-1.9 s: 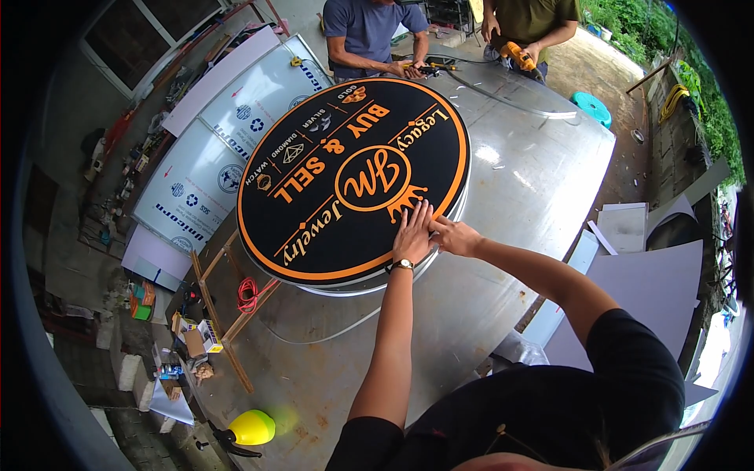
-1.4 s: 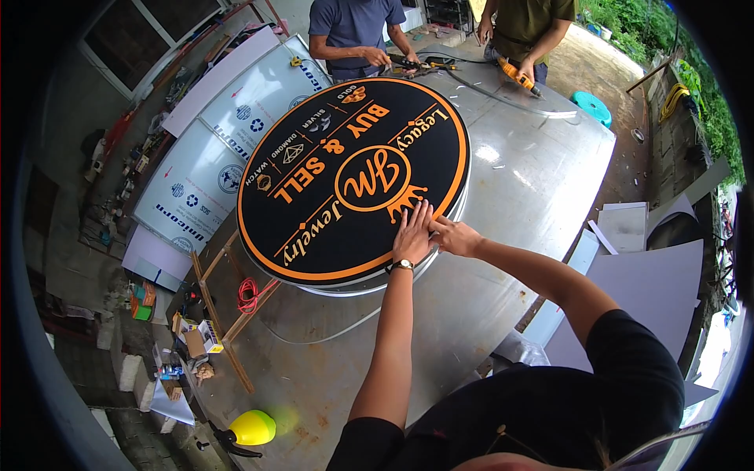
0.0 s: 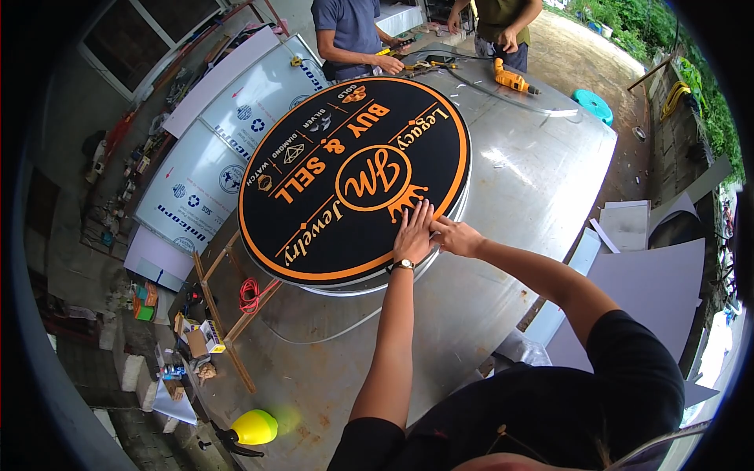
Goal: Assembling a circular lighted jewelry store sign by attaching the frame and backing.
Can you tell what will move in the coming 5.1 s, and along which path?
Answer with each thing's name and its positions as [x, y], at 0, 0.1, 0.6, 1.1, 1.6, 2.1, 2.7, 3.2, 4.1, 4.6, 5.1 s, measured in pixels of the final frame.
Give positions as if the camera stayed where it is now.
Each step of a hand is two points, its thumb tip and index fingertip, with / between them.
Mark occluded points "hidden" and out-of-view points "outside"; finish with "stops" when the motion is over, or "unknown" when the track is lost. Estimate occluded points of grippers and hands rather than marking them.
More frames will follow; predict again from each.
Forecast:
thin curved silver trim strip: [359, 323] [360, 323] [361, 322] [361, 322] [364, 320] [383, 307] [402, 290] [408, 280] [400, 288] [390, 298] [388, 301]

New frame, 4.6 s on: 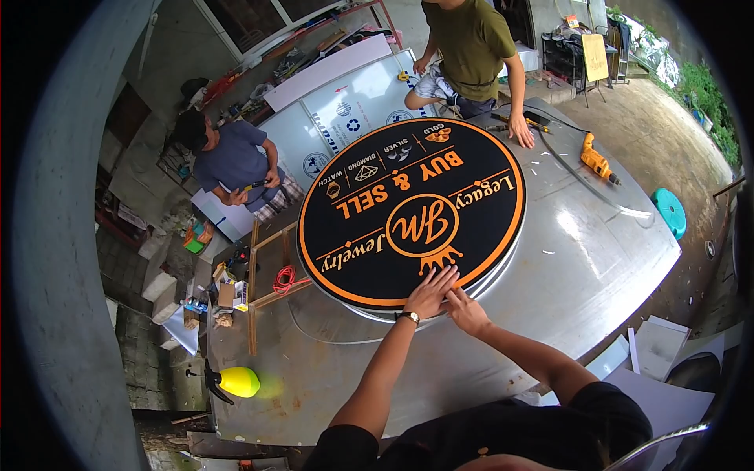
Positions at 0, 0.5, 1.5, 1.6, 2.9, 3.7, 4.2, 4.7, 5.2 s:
thin curved silver trim strip: [368, 341] [364, 343] [366, 343] [366, 345] [362, 353] [362, 353] [362, 353] [362, 340] [331, 346]
right hand: [451, 314]/[449, 304] [451, 312]/[449, 303] [451, 313]/[449, 304] [451, 314]/[450, 304] [464, 325]/[460, 307] [467, 314]/[472, 295] [482, 315]/[480, 316] [462, 290]/[453, 296] [471, 289]/[464, 299]

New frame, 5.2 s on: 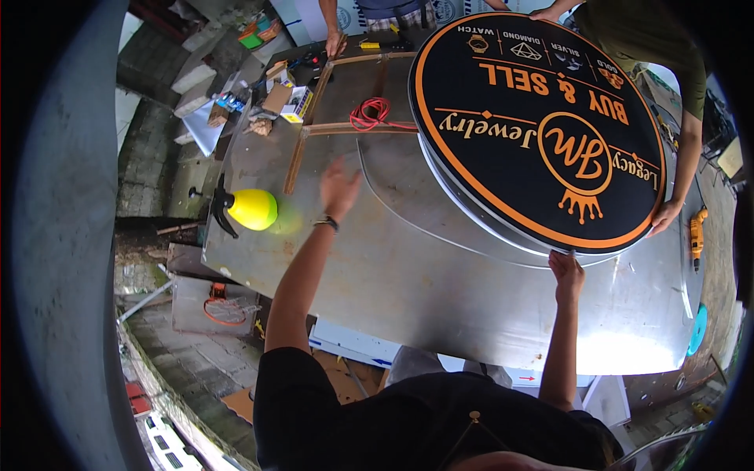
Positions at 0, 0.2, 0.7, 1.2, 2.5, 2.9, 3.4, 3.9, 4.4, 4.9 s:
round black and orange sign with metal bracket: [538, 130] [546, 129] [549, 131] [542, 129] [511, 106] [508, 105] [511, 104] [518, 103] [514, 104] [504, 98]
thin curved silver trim strip: [462, 247] [444, 229] [440, 236] [441, 223] [459, 215] [466, 215] [468, 209] [464, 202] stops
left hand: [363, 175]/[345, 155] [303, 166]/[280, 161] [308, 163]/[300, 167] [305, 159]/[298, 170] [319, 223]/[316, 235] [327, 234]/[325, 245] [322, 232]/[321, 243] [317, 221]/[316, 235] [316, 224]/[314, 238] [323, 240]/[324, 255]
right hand: [575, 249]/[560, 251] [577, 254]/[564, 255] [569, 253]/[575, 270] [572, 249]/[572, 257] [616, 228]/[609, 225] [616, 223]/[610, 218] [613, 217]/[606, 212] [607, 211]/[600, 206] [607, 204]/[599, 199] [612, 192]/[603, 187]

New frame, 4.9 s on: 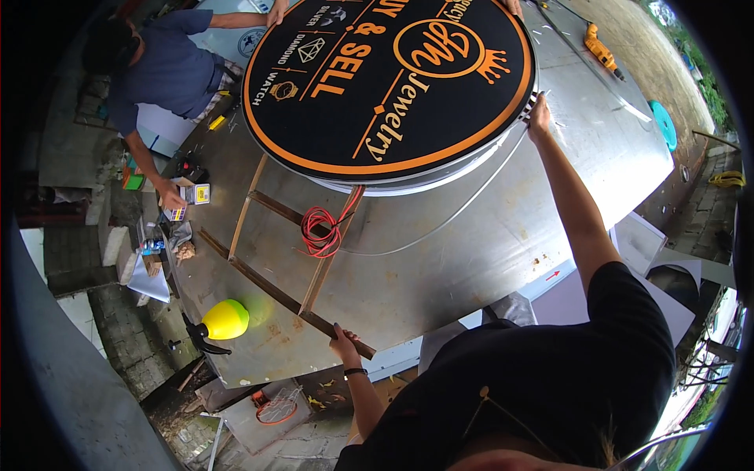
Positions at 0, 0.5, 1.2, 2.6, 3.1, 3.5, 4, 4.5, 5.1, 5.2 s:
round black and orange sign with metal bracket: [389, 78] [371, 86] [354, 96] [350, 103] [347, 90] [341, 92] [329, 105] [327, 109] stops
thin curved silver trim strip: [438, 227] [467, 213] [477, 193] [476, 186] [473, 180] [466, 174] [458, 163] [482, 151] [490, 134] [489, 133]
left hand: [335, 321]/[346, 332] [366, 329]/[378, 337] [403, 330]/[417, 335] [336, 329]/[345, 327] [335, 328]/[345, 326] [344, 330]/[354, 327] [380, 329]/[388, 326] [402, 320]/[410, 322] [400, 314]/[409, 313] [384, 319]/[395, 318]
right hand: [543, 93]/[530, 91] [533, 71]/[520, 72] [500, 45]/[489, 49] [490, 42]/[480, 47] [486, 45]/[477, 50] [479, 43]/[469, 50] [460, 35]/[457, 43] [459, 38]/[455, 44] [461, 51]/[465, 53] [459, 56]/[464, 57]

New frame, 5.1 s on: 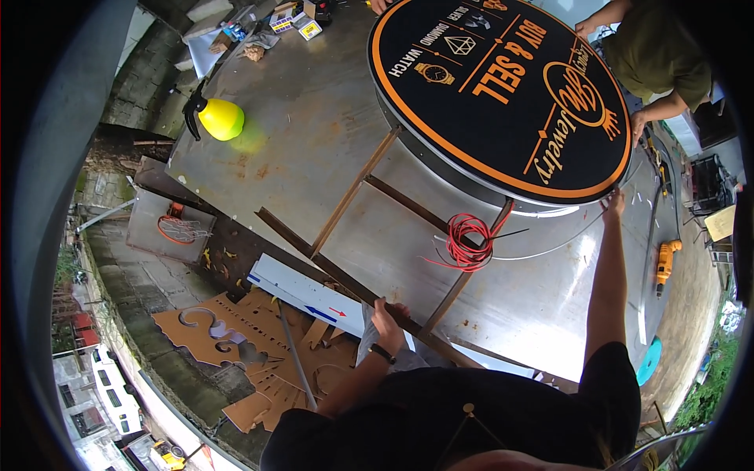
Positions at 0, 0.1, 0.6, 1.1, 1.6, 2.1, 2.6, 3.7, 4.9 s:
round black and orange sign with metal bracket: [500, 92] [498, 92] [506, 87] [513, 93] [514, 92] [531, 98] stops
thin curved silver trim strip: [563, 245] [564, 244] [549, 244] [551, 258] [555, 244] [551, 248] [590, 226] [593, 239] [593, 239]
left hand: [382, 295]/[388, 301] [367, 286]/[376, 294] [357, 276]/[362, 289] [349, 276]/[355, 287] [346, 271]/[346, 281] [491, 241]/[496, 209] [534, 230]/[571, 202] [537, 228]/[569, 188] unknown
right hand: [616, 182]/[614, 185] [611, 183]/[610, 186] [606, 190]/[602, 190] [601, 199]/[596, 198] [582, 207]/[592, 204] [570, 213]/[579, 211] [558, 219]/[555, 213] [534, 339]/[551, 336] [508, 333]/[535, 329]

